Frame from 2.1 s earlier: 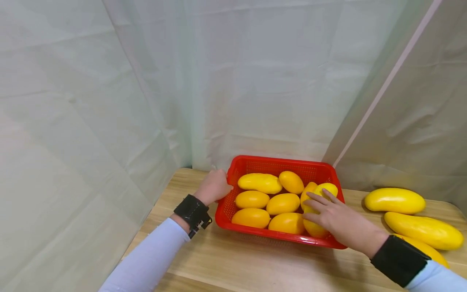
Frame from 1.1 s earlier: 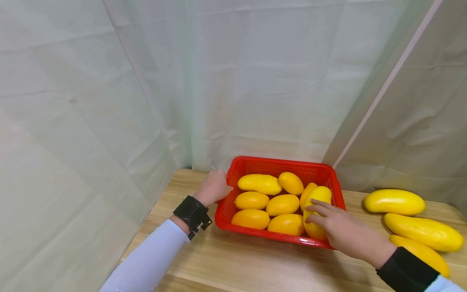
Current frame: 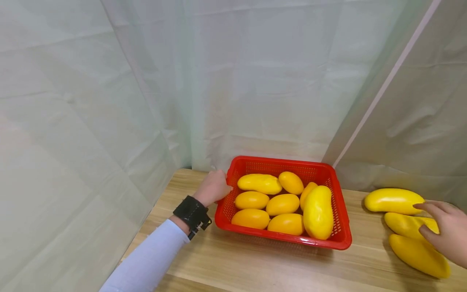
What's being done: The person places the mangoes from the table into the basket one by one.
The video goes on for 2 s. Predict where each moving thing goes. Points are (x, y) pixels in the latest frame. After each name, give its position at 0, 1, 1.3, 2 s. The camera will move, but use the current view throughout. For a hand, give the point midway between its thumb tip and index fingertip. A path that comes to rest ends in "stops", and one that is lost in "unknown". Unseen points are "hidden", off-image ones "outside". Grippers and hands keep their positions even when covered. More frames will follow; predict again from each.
long orange-yellow mango: (420, 255) (412, 261) (403, 258) (365, 191)
right hand: (410, 218) (391, 258) (382, 259) (350, 196)

